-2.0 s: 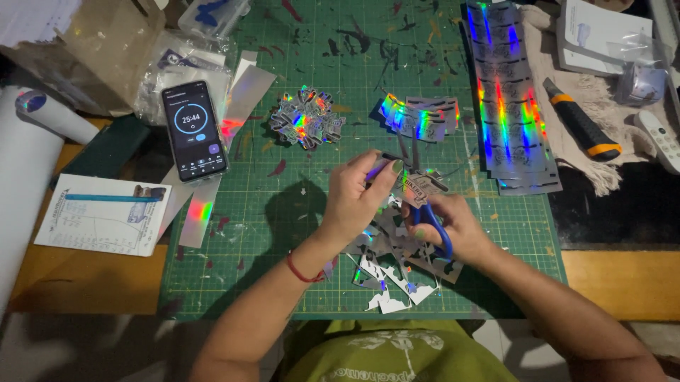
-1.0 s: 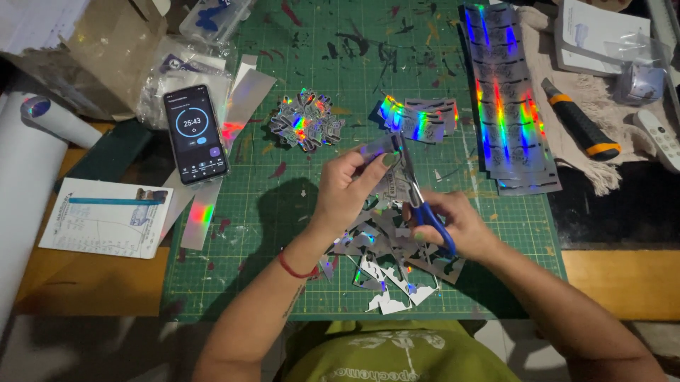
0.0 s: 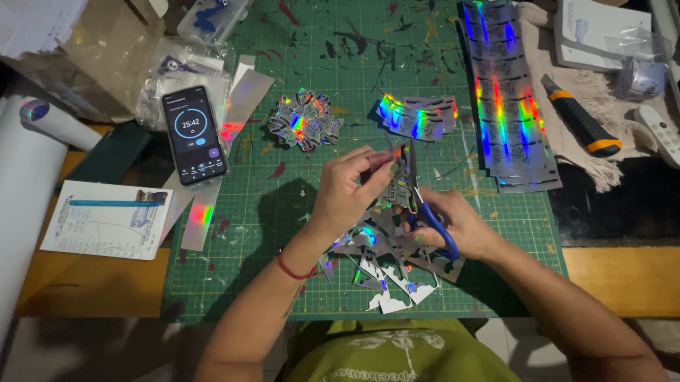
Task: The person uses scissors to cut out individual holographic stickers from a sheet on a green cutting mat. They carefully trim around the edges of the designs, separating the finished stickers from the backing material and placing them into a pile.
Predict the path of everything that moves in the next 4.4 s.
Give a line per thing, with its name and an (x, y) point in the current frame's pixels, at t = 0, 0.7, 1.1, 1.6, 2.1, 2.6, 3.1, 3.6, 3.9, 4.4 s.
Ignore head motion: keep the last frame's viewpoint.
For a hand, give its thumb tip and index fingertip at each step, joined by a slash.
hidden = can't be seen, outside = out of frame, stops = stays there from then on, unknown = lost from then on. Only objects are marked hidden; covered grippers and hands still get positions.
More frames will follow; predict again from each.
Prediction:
holographic sticker piece: (391, 178) (390, 179) (393, 181) (396, 178) (406, 186) (411, 188) (413, 188) (402, 187) (396, 188) (401, 190)
left hand: (395, 163)/(375, 188) (396, 162)/(378, 187) (397, 164)/(379, 188) (395, 169)/(383, 190) (409, 170)/(392, 192) (412, 173)/(400, 191) (411, 173)/(400, 194) (406, 173)/(393, 192) (395, 172)/(378, 192) (407, 176)/(386, 197)
right hand: (409, 242)/(404, 225) (408, 242)/(405, 226) (408, 242)/(405, 228) (406, 233)/(405, 225) (407, 231)/(408, 226) (406, 229)/(411, 229) (406, 225)/(415, 233) (414, 227)/(419, 231) (415, 229)/(420, 232) (411, 233)/(419, 234)

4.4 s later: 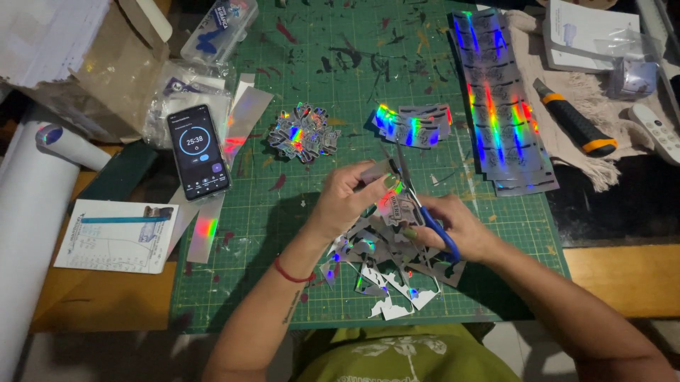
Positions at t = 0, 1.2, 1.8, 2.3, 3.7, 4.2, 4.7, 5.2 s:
holographic sticker piece: (391, 194) (390, 196) (391, 197) (390, 200) (390, 206) (392, 208) (379, 207) (377, 186)
left hand: (396, 180)/(377, 201) (394, 185)/(381, 199) (396, 186)/(385, 200) (390, 172)/(383, 189) (394, 177)/(390, 193) (399, 183)/(395, 197) (389, 185)/(385, 195) (388, 168)/(391, 175)
right hand: (404, 236)/(413, 236) (408, 233)/(412, 234) (408, 233)/(411, 232) (400, 236)/(409, 232) (399, 235)/(400, 226) (398, 235)/(404, 228) (399, 232)/(406, 233) (404, 221)/(407, 222)

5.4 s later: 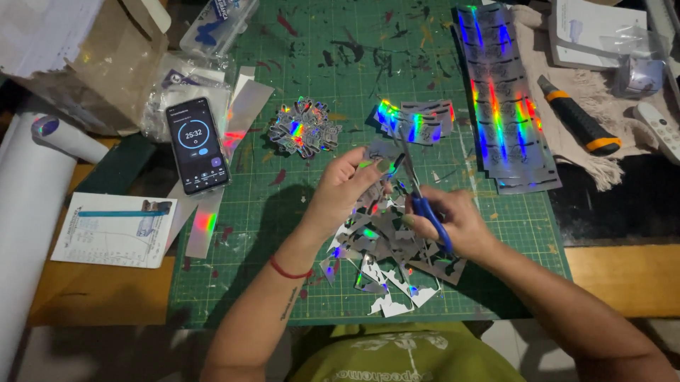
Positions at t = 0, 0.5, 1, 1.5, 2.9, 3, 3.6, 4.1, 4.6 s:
holographic sticker piece: (375, 180) (380, 180) (380, 182) (379, 183) (381, 161) (378, 159) (372, 162) (368, 144) (378, 149)
left hand: (389, 164)/(390, 171) (390, 170)/(381, 187) (389, 172)/(382, 186) (389, 172)/(385, 186) (396, 183)/(397, 189) (392, 170)/(395, 186) (390, 167)/(391, 190) (384, 163)/(381, 184) (389, 168)/(383, 180)

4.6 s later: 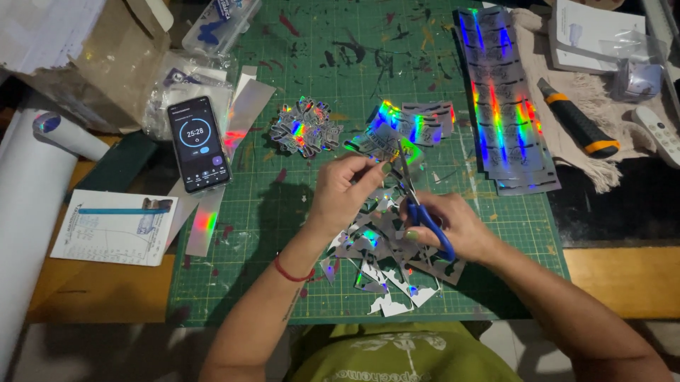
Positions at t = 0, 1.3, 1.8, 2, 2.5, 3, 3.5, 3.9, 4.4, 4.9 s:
holographic sticker piece: (379, 149) (378, 157) (379, 168) (379, 169) (381, 173) (381, 173) (374, 169) stops
left hand: (389, 167)/(383, 179) (399, 180)/(394, 189) (393, 192)/(392, 186) (389, 196)/(388, 189) (403, 190)/(401, 191) (401, 187)/(386, 210) (388, 187)/(379, 200) (397, 182)/(390, 180) (389, 176)/(383, 195) (389, 173)/(382, 200)
right hand: (404, 234)/(408, 227) (407, 235)/(406, 224) (423, 242)/(403, 226) (430, 243)/(412, 228) (422, 241)/(407, 227) (418, 240)/(408, 226) (425, 243)/(420, 232) (421, 240)/(421, 230) (418, 236)/(419, 229) (417, 235)/(420, 228)

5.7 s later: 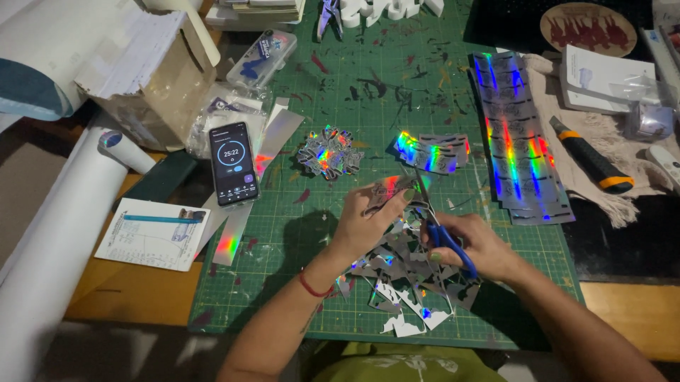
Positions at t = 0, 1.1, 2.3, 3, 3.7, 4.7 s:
holographic sticker piece: (388, 193) (394, 198) (388, 195) (395, 203) (396, 199) (399, 205)
left hand: (407, 194)/(394, 222) (410, 201)/(407, 217) (403, 203)/(401, 214) (417, 207)/(420, 214) (420, 199)/(403, 228) (422, 201)/(414, 229)
right hand: (428, 256)/(430, 251) (428, 262)/(420, 251) (430, 266)/(427, 256) (428, 266)/(413, 250) (431, 268)/(422, 253) (429, 262)/(423, 250)

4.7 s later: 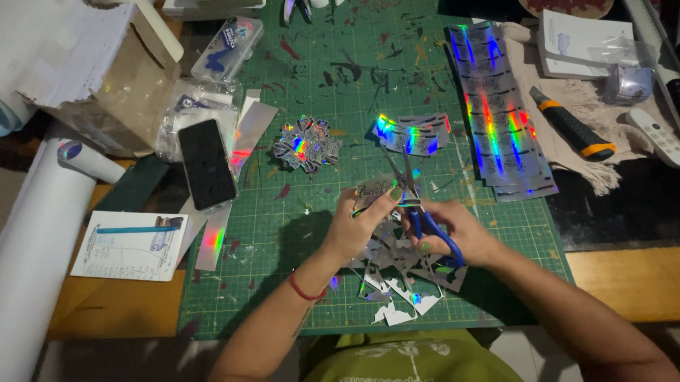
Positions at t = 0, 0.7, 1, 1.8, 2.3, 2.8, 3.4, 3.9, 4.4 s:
blue-handled scissors: (415, 207) (428, 199) (428, 197) (414, 208) (413, 215) (417, 214) (417, 215) (419, 215) (413, 212)
holographic sticker piece: (377, 194) (383, 183) (383, 187) (390, 202) (394, 210) (398, 214) (399, 218) (401, 218) (386, 215)
left hand: (399, 188)/(394, 218) (389, 198)/(393, 197) (373, 180)/(384, 174) (387, 187)/(390, 196) (391, 190)/(391, 205) (395, 192)/(391, 211) (397, 194)/(394, 212) (400, 193)/(396, 212) (386, 194)/(383, 208)
right hand: (412, 249)/(407, 237) (422, 240)/(422, 232) (425, 240)/(425, 232) (410, 245)/(414, 236) (410, 253)/(410, 247) (408, 260)/(409, 249) (405, 262)/(410, 249) (406, 256)/(408, 241) (406, 253)/(408, 240)

